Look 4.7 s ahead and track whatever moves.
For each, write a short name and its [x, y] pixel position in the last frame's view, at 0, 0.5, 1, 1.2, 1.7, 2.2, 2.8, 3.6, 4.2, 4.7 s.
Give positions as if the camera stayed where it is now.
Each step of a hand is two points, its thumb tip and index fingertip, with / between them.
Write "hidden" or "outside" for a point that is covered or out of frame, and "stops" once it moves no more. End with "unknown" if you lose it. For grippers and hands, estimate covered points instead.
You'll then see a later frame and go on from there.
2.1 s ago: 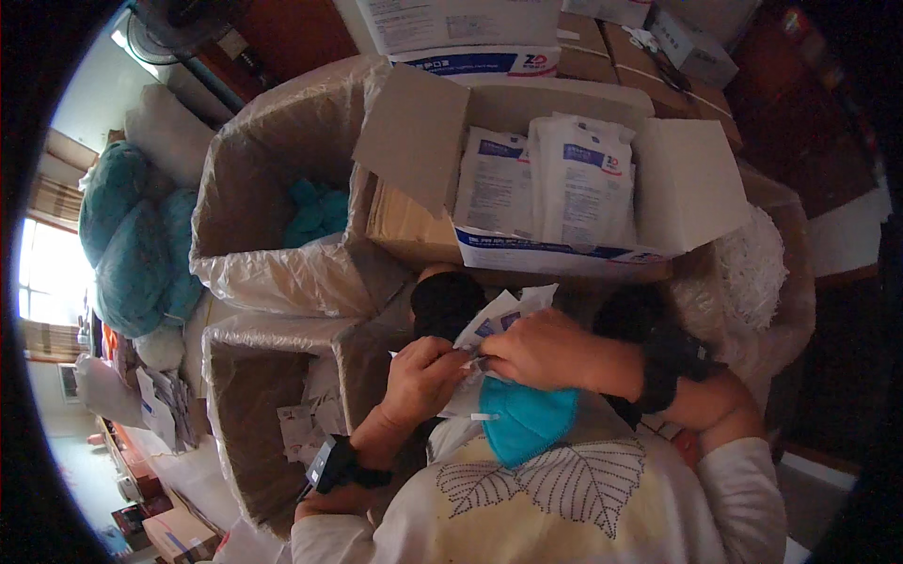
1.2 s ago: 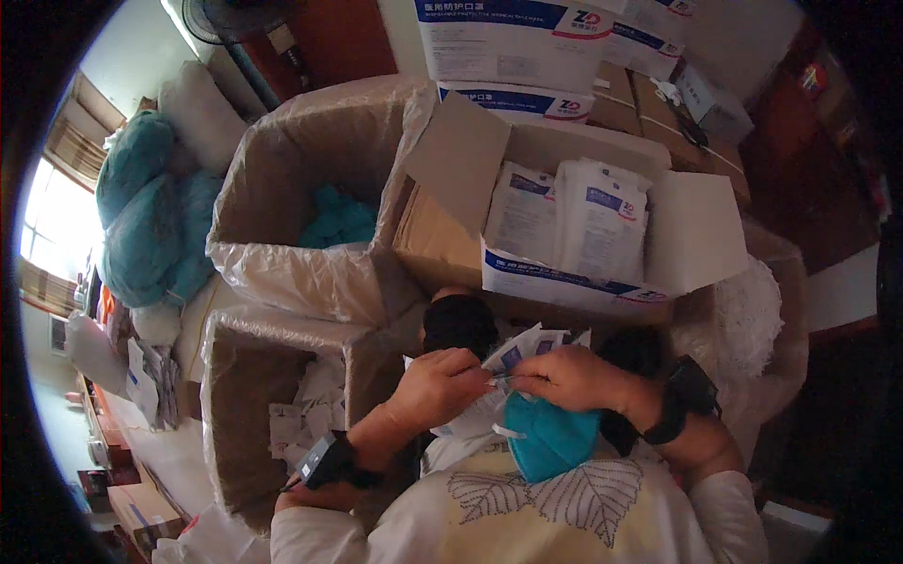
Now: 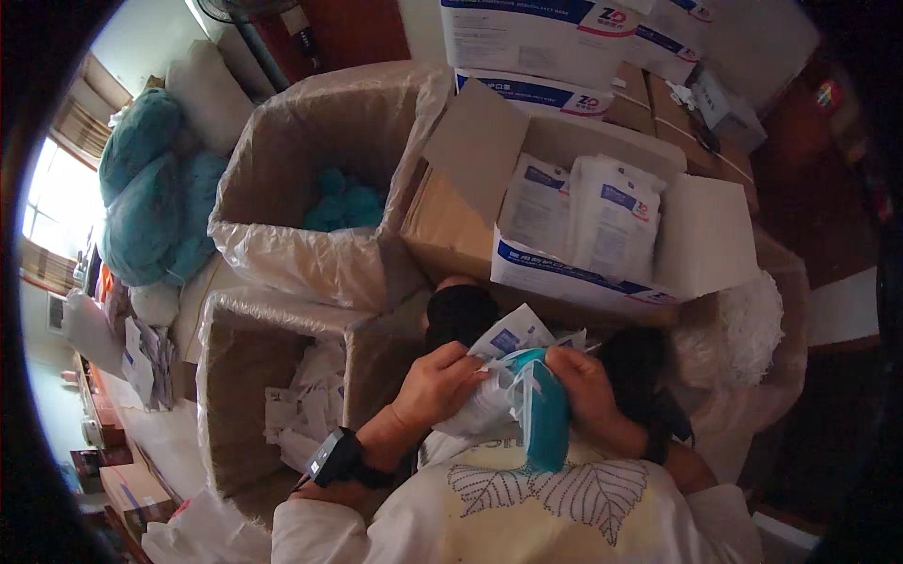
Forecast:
stack of teal face masks: [543, 413] [554, 430] [580, 365] [705, 364] [592, 424] [580, 424] [553, 416] [566, 330] [664, 376] [615, 363]
white mask wrappers: [494, 364] [500, 370] [498, 384] [501, 380] [493, 397] [486, 401] [464, 395] hidden hidden hidden
left hand: [477, 379]/[479, 367] [492, 385]/[484, 373] [485, 382]/[473, 367] [471, 384]/[465, 370] [473, 395]/[491, 382] [459, 396]/[481, 388] [450, 383]/[461, 357] [400, 341]/[388, 272] [488, 310]/[500, 301] [490, 352]/[508, 345]
right hand: [550, 356]/[536, 367] [543, 375]/[542, 372] [615, 324]/[603, 318] [705, 309]/[679, 302] [533, 392]/[529, 376] [517, 384]/[512, 375] [499, 363]/[505, 362] [607, 310]/[607, 318] [659, 312]/[629, 321] [655, 338]/[615, 327]

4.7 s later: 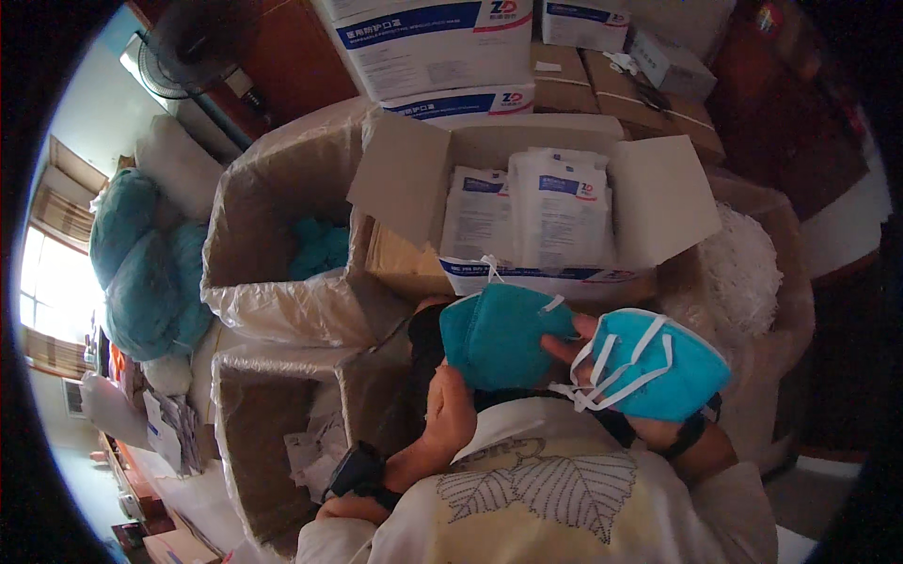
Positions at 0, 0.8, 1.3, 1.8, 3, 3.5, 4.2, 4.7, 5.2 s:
stack of teal face masks: [578, 352] [460, 333] [442, 368] [490, 358] [428, 371] [483, 280] [420, 227] [363, 171] [376, 154]
left hand: [452, 365]/[472, 355] [446, 353]/[453, 341] [416, 366]/[427, 362] [422, 357]/[453, 346] [424, 372]/[423, 321] [458, 332]/[412, 242] [398, 280]/[355, 214] [323, 223]/[287, 167] [329, 194]/[289, 125]
right hand: [616, 319]/[571, 317] [581, 310]/[557, 327] [623, 336]/[599, 334] [546, 339]/[536, 344] [460, 371]/[444, 345] [525, 285]/[503, 269] [471, 324]/[486, 286] [517, 305]/[497, 295] [531, 307]/[520, 263]

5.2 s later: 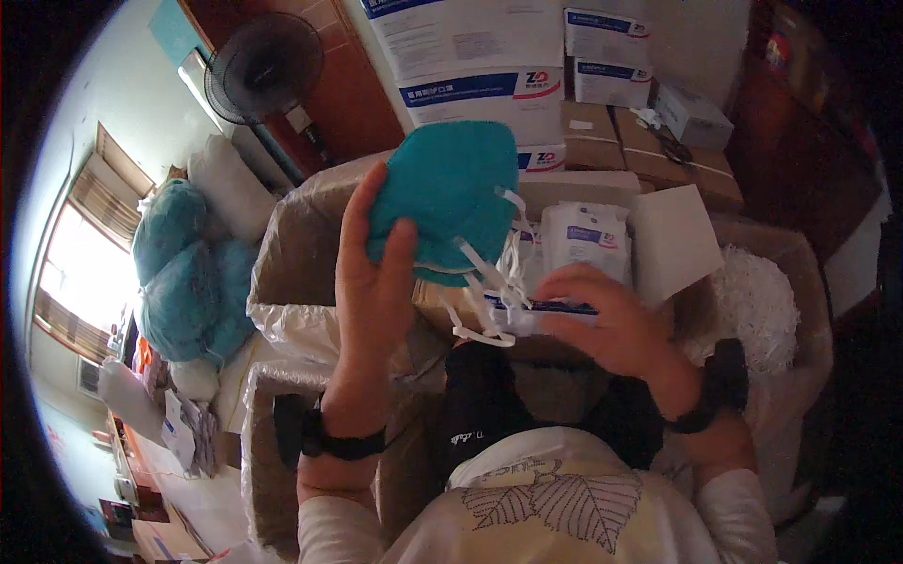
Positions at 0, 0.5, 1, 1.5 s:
stack of teal face masks: [444, 197] [398, 197] [486, 251] [526, 216]
left hand: [411, 221]/[382, 168] [345, 209]/[333, 170] [420, 268]/[421, 204] [454, 243]/[435, 161]
right hand: [551, 322]/[544, 290] [544, 362]/[536, 371] [568, 290]/[570, 210] [573, 259]/[545, 206]

